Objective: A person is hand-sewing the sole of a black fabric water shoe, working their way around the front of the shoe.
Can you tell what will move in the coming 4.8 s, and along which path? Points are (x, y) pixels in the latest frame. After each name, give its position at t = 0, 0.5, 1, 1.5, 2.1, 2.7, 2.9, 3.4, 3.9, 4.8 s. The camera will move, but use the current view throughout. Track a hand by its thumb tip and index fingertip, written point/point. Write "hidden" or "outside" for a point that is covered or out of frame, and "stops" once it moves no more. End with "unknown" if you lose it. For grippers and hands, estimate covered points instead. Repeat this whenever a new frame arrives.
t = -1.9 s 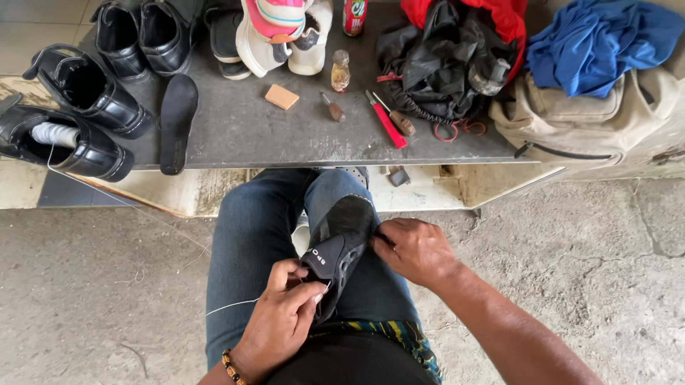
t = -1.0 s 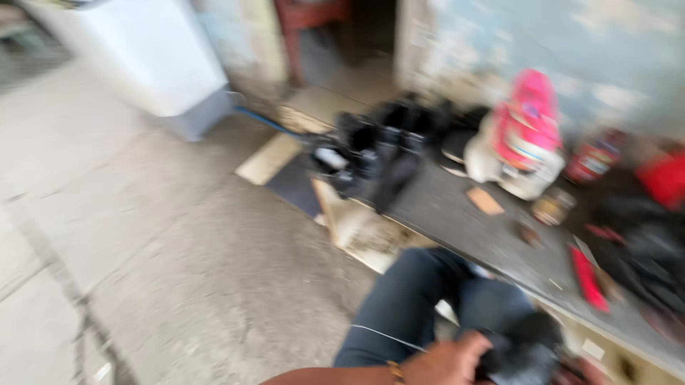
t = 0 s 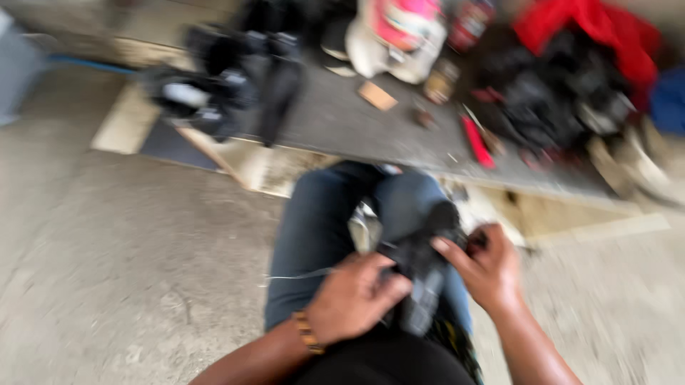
black fabric water shoe: (424, 267) (394, 243) (407, 246) (406, 243) (407, 245) (416, 244) (416, 244) (417, 243) (413, 243) (409, 245)
red-handled sewing awl: (475, 242) (447, 217) (449, 220) (468, 219) (458, 222) (470, 216) (476, 222) (473, 225) (466, 222) (455, 219)
white sewing thread: (298, 276) (282, 234) (319, 227) (319, 227) (319, 227) (335, 228) (332, 230) (327, 232) (316, 235) (300, 240)
left hand: (411, 305)/(404, 279) (214, 245)/(199, 271) (413, 286)/(391, 206) (382, 270)/(371, 223) (356, 257)/(335, 206) (410, 292)/(388, 224) (410, 292)/(388, 226) (410, 293)/(388, 227) (406, 290)/(384, 228) (386, 288)/(362, 265)
right hand: (443, 252)/(478, 263) (413, 227)/(446, 229) (420, 233)/(458, 237) (428, 233)/(460, 236) (432, 234)/(456, 241) (473, 223)/(463, 211) (466, 233)/(459, 217) (473, 234)/(465, 222) unknown

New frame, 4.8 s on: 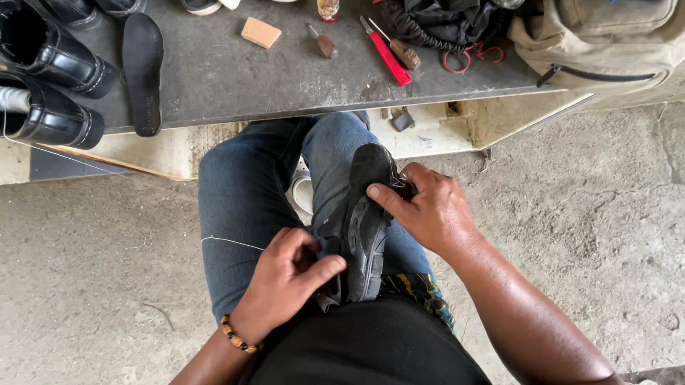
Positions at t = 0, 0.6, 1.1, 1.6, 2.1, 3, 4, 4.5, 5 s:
black fabric water shoe: (362, 222) (362, 222) (348, 219) (343, 217) (343, 212) (341, 214) (347, 198) (360, 213) (354, 196)
red-handled sewing awl: (407, 186) (405, 189) (389, 183) (425, 179) (386, 191) (369, 184) (387, 184) (403, 194) hidden
white sewing thread: (234, 242) (277, 243) (221, 226) stops
left hand: (343, 273)/(316, 252) (250, 260)/(218, 291) (328, 217)/(329, 180) (355, 200)/(332, 186) (352, 199)/(335, 188) (361, 204)/(333, 191) (339, 215)/(327, 187) (351, 249)/(336, 202) (353, 245)/(339, 208)
right hand: (374, 197)/(413, 202) (384, 197)/(418, 207) (365, 193)/(383, 198) (426, 183)/(419, 176) (384, 200)/(372, 181) (380, 189)/(371, 190) (386, 200)/(384, 192) (398, 208)/(398, 200) (347, 236)/(343, 208)

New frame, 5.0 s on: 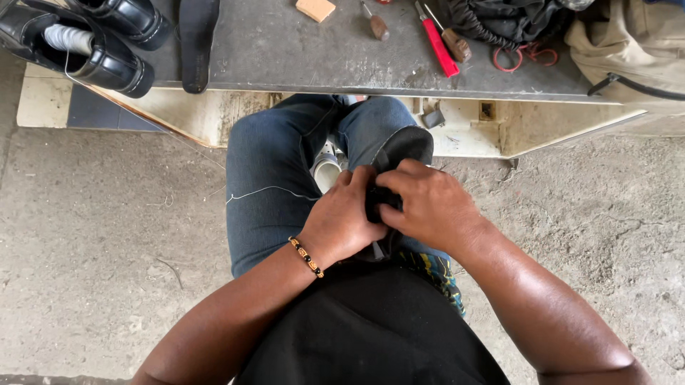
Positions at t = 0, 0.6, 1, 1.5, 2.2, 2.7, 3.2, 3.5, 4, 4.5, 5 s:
black fabric water shoe: (394, 176) (384, 198) (386, 195) (400, 166) (396, 189) (397, 186) (396, 186) (395, 188) (396, 195) (392, 194) (398, 195)
red-handled sewing awl: hidden hidden hidden hidden (437, 179) (441, 178) (440, 179) (442, 181) (431, 189) (440, 199) (446, 212)
white sewing thread: (271, 189) (338, 213) (382, 221) (267, 229) (267, 229) (272, 223) (270, 224) (270, 224) (278, 222) (269, 224) (269, 227)
left hand: (385, 225)/(375, 187) (329, 237)/(330, 218) (344, 285)/(358, 286) (408, 244)/(406, 228) (403, 248)/(411, 219) (410, 243)/(391, 243) (400, 244)/(382, 240) (394, 255)/(401, 242) (369, 237)/(381, 230) (359, 235)/(367, 224) (354, 238)/(361, 225)
right hand: (381, 214)/(382, 186) (396, 189)/(381, 176) (392, 189)/(379, 176) (386, 197)/(368, 184) (435, 185)/(436, 184) (429, 190)/(435, 185) (428, 188)/(434, 184) (429, 191)/(437, 191) (422, 196)/(441, 200) (413, 204)/(447, 207) (442, 198)/(436, 210)

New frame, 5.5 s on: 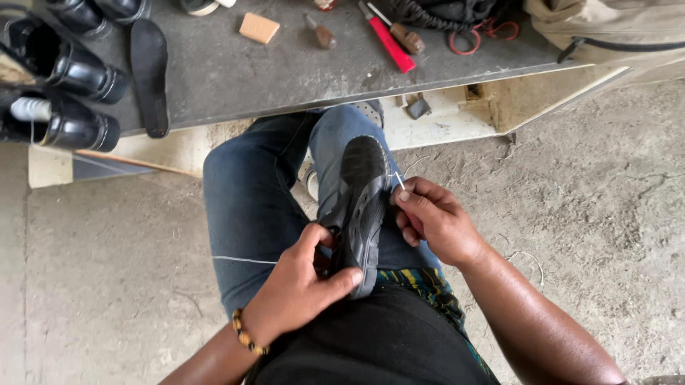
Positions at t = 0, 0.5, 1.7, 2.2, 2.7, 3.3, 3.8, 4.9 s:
black fabric water shoe: (361, 214) (355, 211) (340, 214) (346, 211) stops
red-handled sewing awl: (411, 210) (422, 199) (446, 171) (391, 182) (399, 179) (406, 177) (410, 177) (515, 190)
white sewing thread: (244, 259) (243, 260) (238, 264) (247, 263) (247, 231) (236, 237) stops
left hand: (359, 278)/(332, 250) (353, 274)/(335, 258) (351, 280)/(320, 275) (350, 278)/(333, 274) (195, 252)/(201, 261) (320, 245)/(297, 202) (336, 238)/(329, 202) (319, 233)/(327, 212)
right hand: (404, 198)/(402, 207) (413, 213)/(401, 209) (438, 190)/(437, 198) (354, 201)/(392, 189) (360, 197)/(398, 184) (400, 187)/(397, 174) (399, 188)/(395, 175) (501, 185)/(483, 174)

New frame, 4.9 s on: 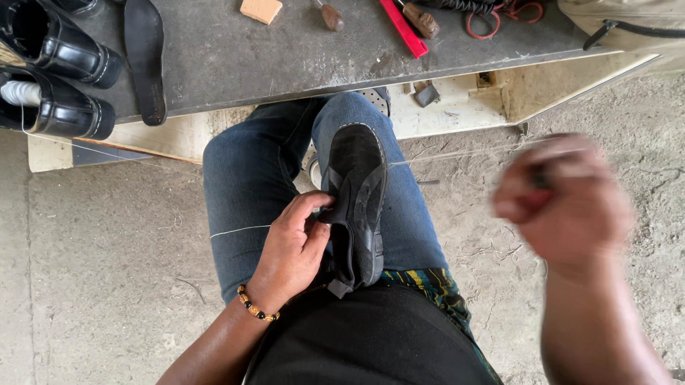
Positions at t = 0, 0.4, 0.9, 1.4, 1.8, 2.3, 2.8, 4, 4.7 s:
black fabric water shoe: (354, 205) (357, 205) (356, 205) (354, 208) (352, 205) (355, 208) (357, 201) (335, 214) (345, 205)
red-handled sewing awl: (538, 190) (425, 181) (408, 169) (394, 172) (394, 169) (473, 182) (410, 206) (381, 146) (396, 184)
white sewing thread: (240, 229) (241, 230) (241, 230) (291, 219) (261, 229) (240, 237) stops
left hand: (324, 227)/(334, 206) (329, 228)/(337, 204) (331, 232)/(337, 205) (270, 234)/(252, 262) (209, 255)/(187, 287) (331, 229)/(323, 177) (356, 226)/(345, 200) (346, 207)/(343, 176) (357, 197)/(345, 164)
right hand: (523, 185)/(504, 172) (420, 183)/(415, 154) (377, 181)/(403, 166) (368, 182)/(401, 183) (374, 181)/(405, 181) (448, 179)/(453, 177) (380, 215)/(385, 194) (368, 153)/(360, 136) (394, 197)/(383, 176)

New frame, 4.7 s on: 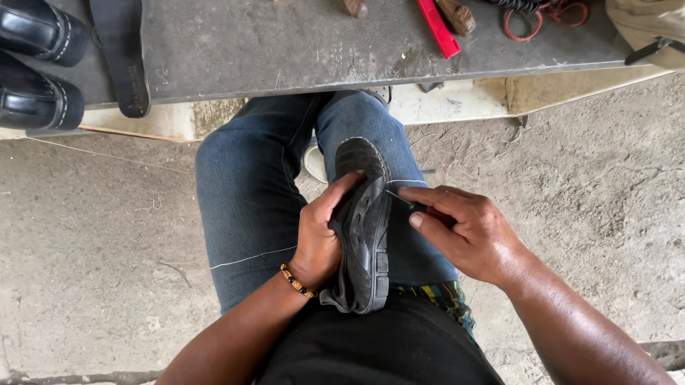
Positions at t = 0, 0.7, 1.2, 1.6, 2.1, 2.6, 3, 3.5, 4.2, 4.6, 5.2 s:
black fabric water shoe: (361, 225) (365, 220) (368, 219) (365, 215) (363, 215) (361, 222) (368, 225) (370, 227) (380, 230) (368, 230) (378, 233)
red-handled sewing awl: (420, 207) (405, 194) (403, 187) (403, 194) (403, 194) (417, 199) (429, 205) (428, 210) (456, 218) (431, 217) (439, 236)
white sewing thread: (252, 257) (252, 257) (252, 257) (252, 257) (252, 257) (252, 257) (282, 275) (229, 288) (289, 244) (302, 321) (119, 195)
left hand: (373, 214)/(361, 177) (374, 206)/(369, 177) (374, 201)/(375, 178) (369, 198)/(374, 179) (371, 198)/(375, 178) (327, 242)/(324, 200) (238, 322)/(238, 310) (347, 261)/(359, 246) (266, 279)/(265, 263) outside/(249, 371) (357, 263)/(374, 256)
right hand: (417, 222)/(405, 196) (423, 207)/(402, 192) (415, 199)/(424, 207) (404, 202)/(415, 202) (400, 201)/(418, 204) (412, 212)/(413, 200) (421, 222)/(425, 208) (421, 225)/(425, 212) (436, 235)/(443, 234) (419, 236)/(427, 235) (429, 251)/(442, 249)

